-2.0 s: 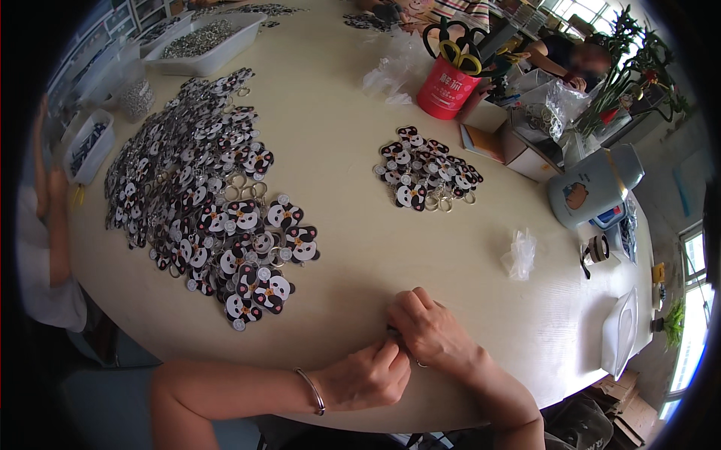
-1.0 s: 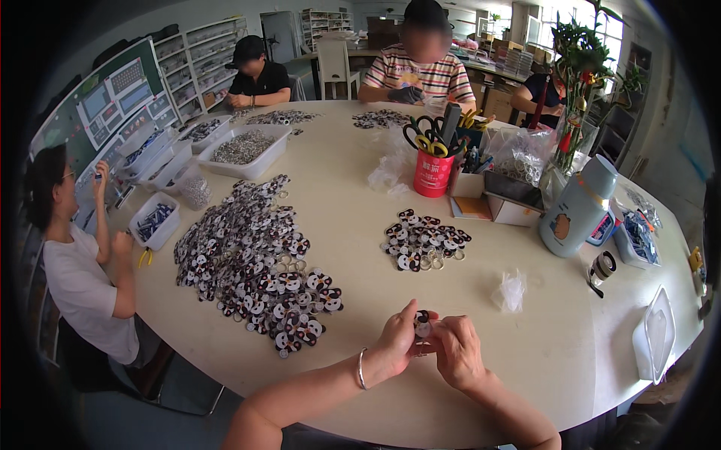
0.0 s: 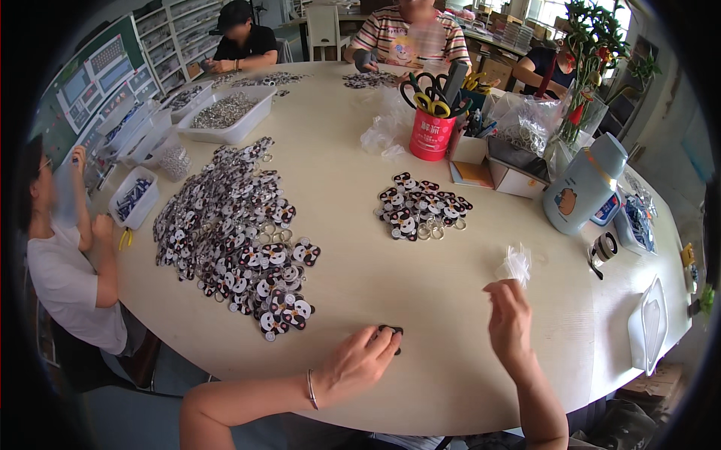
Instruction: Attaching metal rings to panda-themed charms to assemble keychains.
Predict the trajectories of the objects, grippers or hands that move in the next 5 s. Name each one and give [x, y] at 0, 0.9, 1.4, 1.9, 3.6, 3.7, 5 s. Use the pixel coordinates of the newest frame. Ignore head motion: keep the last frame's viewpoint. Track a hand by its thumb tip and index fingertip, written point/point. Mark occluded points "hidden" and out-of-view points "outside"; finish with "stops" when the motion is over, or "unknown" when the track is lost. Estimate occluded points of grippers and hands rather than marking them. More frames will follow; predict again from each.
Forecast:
panda keychain: [390, 337] [408, 348] [408, 351] [409, 352] [403, 250] stops
panda keychain: [306, 252] [306, 252] [306, 252] [306, 252] [310, 255] [308, 256] [405, 354]
left hand: [379, 356]/[393, 337] [396, 385]/[399, 373] [397, 380]/[400, 369] [397, 380]/[402, 368] [304, 261]/[311, 229] [304, 265]/[311, 234] [394, 384]/[397, 375]
right hand: [494, 297]/[490, 288] [412, 355]/[403, 346] [421, 347]/[413, 334] [414, 345]/[410, 337] [523, 265]/[524, 266] [528, 261]/[529, 262] [413, 352]/[411, 342]

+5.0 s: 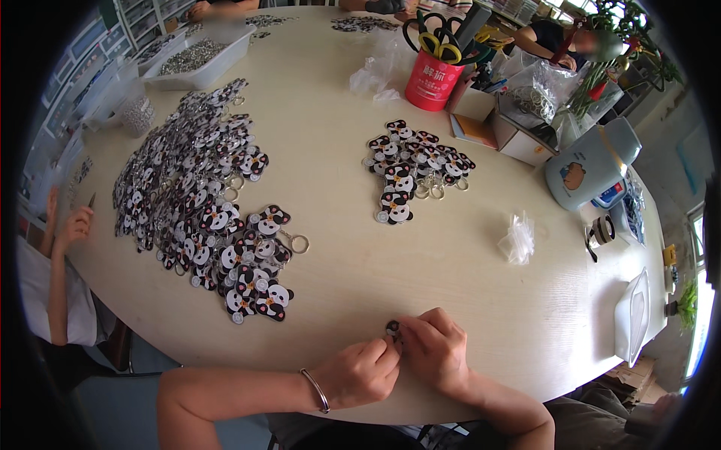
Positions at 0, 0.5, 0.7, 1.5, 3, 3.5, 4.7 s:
panda keychain: [394, 332] [402, 333] [404, 332] [397, 333] [449, 261] [375, 194] [375, 194]
left hand: [383, 367]/[387, 356] [386, 374]/[384, 366] [385, 376]/[381, 371] [382, 372]/[381, 366] [447, 227]/[464, 252] [368, 166]/[352, 139] [407, 239]/[420, 223]
right hand: [404, 330]/[403, 319] [405, 340]/[401, 327] [404, 340]/[397, 329] [405, 335]/[402, 326] [449, 307]/[454, 303] [525, 243]/[527, 245] [537, 243]/[542, 246]

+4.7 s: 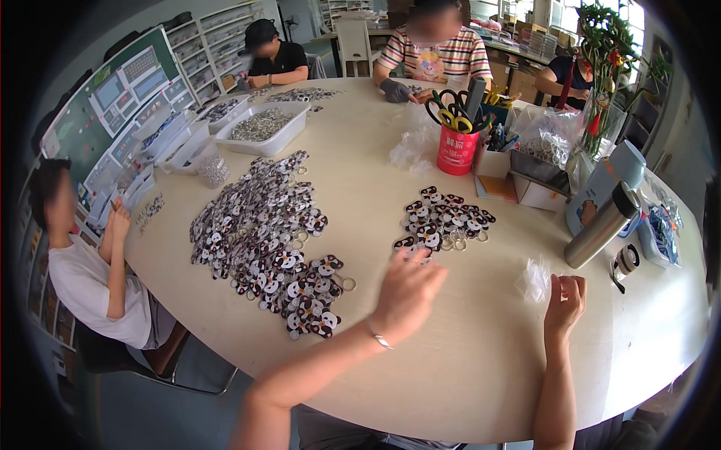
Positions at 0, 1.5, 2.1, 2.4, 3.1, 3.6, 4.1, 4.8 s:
left hand: [430, 281]/[440, 269] [402, 391]/[410, 377] [404, 394]/[409, 379] [403, 394]/[412, 376] [403, 393]/[409, 378] [403, 392]/[414, 373] [405, 389]/[414, 372] [402, 376]/[412, 365]
right hand: [553, 279]/[557, 282] [428, 362]/[421, 349] [429, 368]/[420, 347] [429, 371]/[421, 347] [429, 370]/[419, 346] [428, 352]/[420, 344] [430, 363]/[423, 349] [419, 356]/[416, 347]

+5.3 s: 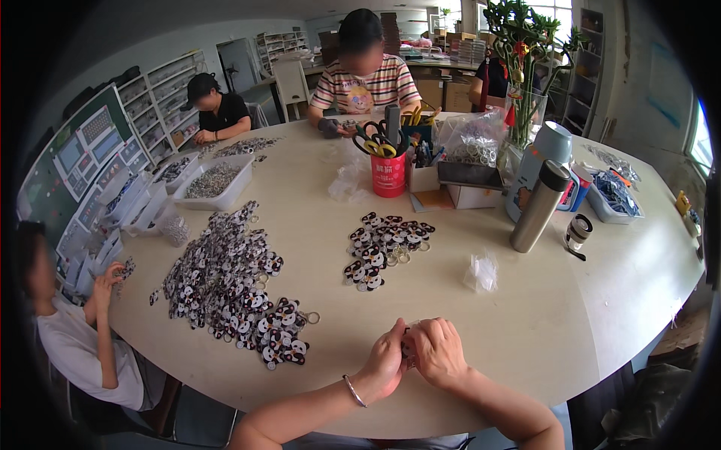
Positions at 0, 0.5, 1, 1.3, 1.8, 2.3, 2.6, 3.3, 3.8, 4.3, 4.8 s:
panda keychain: [407, 346] [373, 251] [338, 257] stops
panda keychain: [286, 314] [286, 314] [291, 311] [299, 322] [391, 353] [387, 350] [388, 351] [386, 355] [386, 355] [392, 356] [384, 330]
left hand: [397, 318]/[419, 334] [364, 232]/[384, 245] [300, 311]/[291, 290] [311, 327]/[302, 320] [389, 363]/[389, 346] [383, 387]/[384, 376] [383, 388]/[385, 377] [385, 389]/[386, 376] [383, 389]/[385, 377] [385, 373]/[387, 361] [368, 307]/[392, 315]
right hand: [412, 343]/[410, 334] [469, 302]/[471, 298] [491, 258]/[494, 261] [511, 252]/[510, 250] [431, 332]/[436, 325] [395, 360]/[384, 348] [401, 362]/[387, 350] [399, 353]/[390, 344] [401, 358]/[396, 348] [392, 350]/[387, 343] [398, 357]/[396, 350]

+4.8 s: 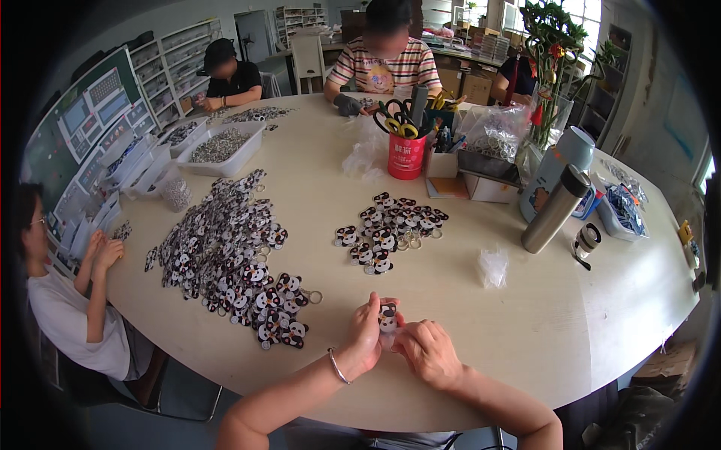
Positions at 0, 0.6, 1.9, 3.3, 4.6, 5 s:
panda keychain: [388, 317] [372, 249] [372, 249] [372, 249] hidden hidden
panda keychain: [288, 283] [288, 283] [386, 352] [384, 357] [403, 282] [367, 243]
left hand: [373, 291]/[397, 302] [349, 263]/[347, 240] [379, 389]/[382, 377] [383, 388]/[383, 375] [383, 255]/[409, 266] [329, 247]/[317, 220]
right hand: [400, 347]/[399, 340] [489, 261]/[491, 263] [394, 362]/[382, 351] [391, 356]/[384, 345] [431, 338]/[431, 334] [501, 262]/[501, 261]

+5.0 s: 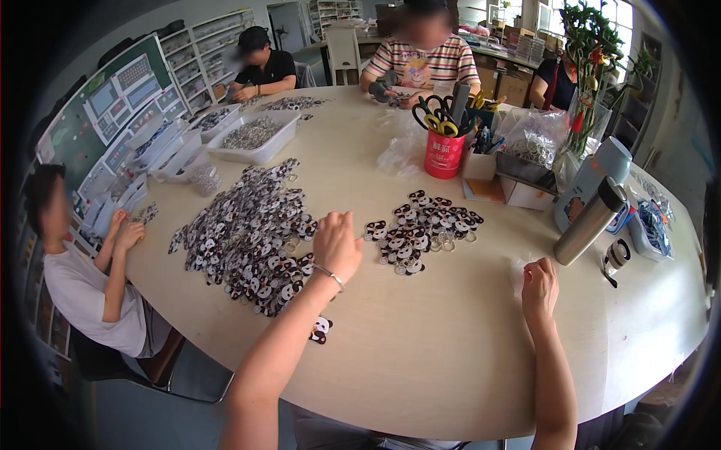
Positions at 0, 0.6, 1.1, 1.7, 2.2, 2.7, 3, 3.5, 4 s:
panda keychain: [308, 263] [354, 317] [432, 301] [419, 351] [407, 352] [410, 352] [413, 353] [413, 357] [412, 360]
left hand: [357, 242]/[347, 214] [347, 325]/[357, 308] [410, 344]/[408, 313] [413, 359]/[425, 357] [397, 382]/[408, 369] [396, 392]/[400, 378] stops
right hand: [529, 270]/[529, 270] [536, 290]/[533, 285] [476, 320]/[474, 306] [472, 323]/[470, 315] [418, 352]/[413, 340] [417, 369]/[411, 343] [419, 374]/[408, 350] [428, 351]/[418, 334] [414, 353]/[408, 346]

